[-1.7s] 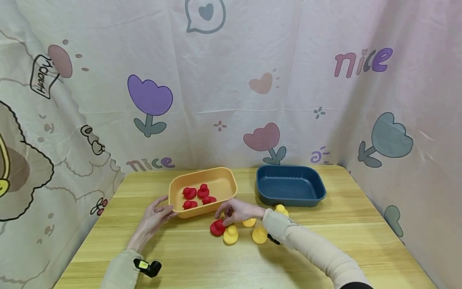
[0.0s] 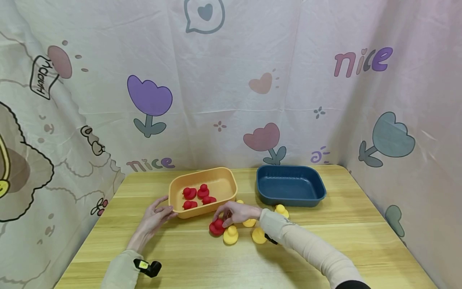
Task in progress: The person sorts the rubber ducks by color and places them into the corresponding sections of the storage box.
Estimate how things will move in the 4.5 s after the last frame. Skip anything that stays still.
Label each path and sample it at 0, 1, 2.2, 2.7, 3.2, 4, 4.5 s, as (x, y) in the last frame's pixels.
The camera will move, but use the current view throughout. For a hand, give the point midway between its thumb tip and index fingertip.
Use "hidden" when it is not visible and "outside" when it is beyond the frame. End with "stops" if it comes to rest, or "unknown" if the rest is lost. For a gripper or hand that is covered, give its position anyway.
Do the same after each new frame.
red rubber duck: (217, 227) (212, 215) (215, 188) stops
right hand: (212, 227) (209, 215) (210, 189) (209, 186) (208, 187) (211, 183) (233, 186)

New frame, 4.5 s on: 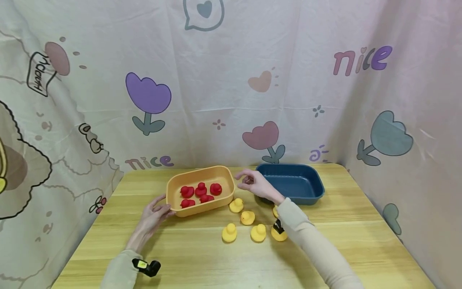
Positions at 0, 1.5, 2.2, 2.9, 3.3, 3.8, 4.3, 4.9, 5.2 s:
orange plastic tray: (201, 191) (197, 188) (196, 188) (196, 188) (192, 188) (187, 187) stops
blue plastic tray: (289, 184) (289, 184) (289, 184) (282, 182) (273, 181) (263, 180) stops
left hand: (161, 201) (172, 192) (247, 180) (246, 180) (237, 179) (228, 179) stops
right hand: (232, 184) (294, 193) (295, 196) (291, 198) (284, 201) (283, 206) (279, 209) (274, 211) (274, 211)

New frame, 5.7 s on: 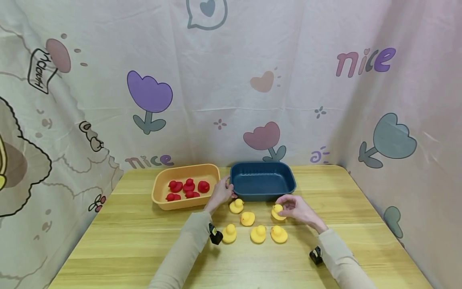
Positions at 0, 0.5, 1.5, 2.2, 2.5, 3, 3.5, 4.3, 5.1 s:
yellow rubber duck: (279, 212) (276, 206) (264, 182) (254, 176) (251, 177) (248, 178) (246, 180) stops
right hand: (274, 212) (273, 205) (259, 181) (248, 176) (245, 176) (242, 178) (241, 179) (261, 200) (275, 229)

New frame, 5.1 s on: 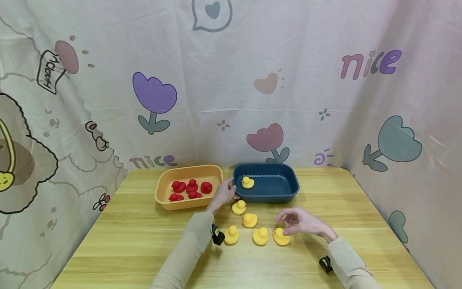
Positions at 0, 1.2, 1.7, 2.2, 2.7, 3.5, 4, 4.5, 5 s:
yellow rubber duck: (281, 236) (281, 237) (281, 236) (280, 235) (279, 229) (273, 209) (269, 195) (261, 187) (256, 186)
right hand: (277, 231) (277, 237) (277, 238) (277, 236) (275, 229) (269, 208) (264, 194) (256, 186) (251, 185)

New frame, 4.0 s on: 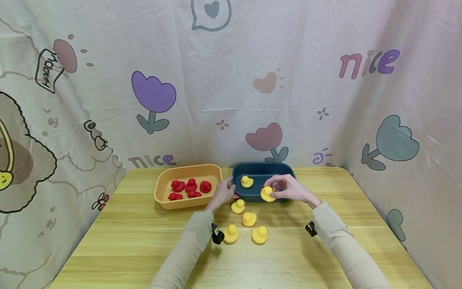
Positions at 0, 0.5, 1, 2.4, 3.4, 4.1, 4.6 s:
yellow rubber duck: (268, 194) (260, 186) (255, 185) (250, 189) (247, 192) stops
right hand: (263, 193) (255, 185) (250, 184) (245, 190) (261, 223) (258, 233) (258, 235)

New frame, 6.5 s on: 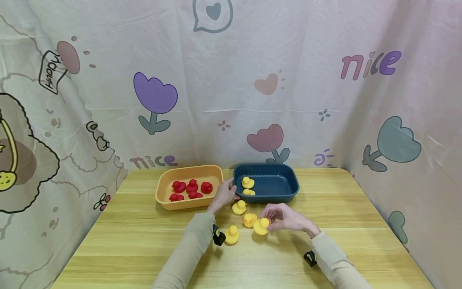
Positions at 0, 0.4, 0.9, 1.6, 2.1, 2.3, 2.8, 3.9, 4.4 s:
yellow rubber duck: (261, 226) (262, 219) (263, 206) (264, 185) (265, 178) (265, 177) (265, 178) (263, 181) (263, 182)
right hand: (260, 228) (261, 220) (261, 205) (263, 185) (263, 178) (263, 177) (263, 177) (260, 181) (261, 181)

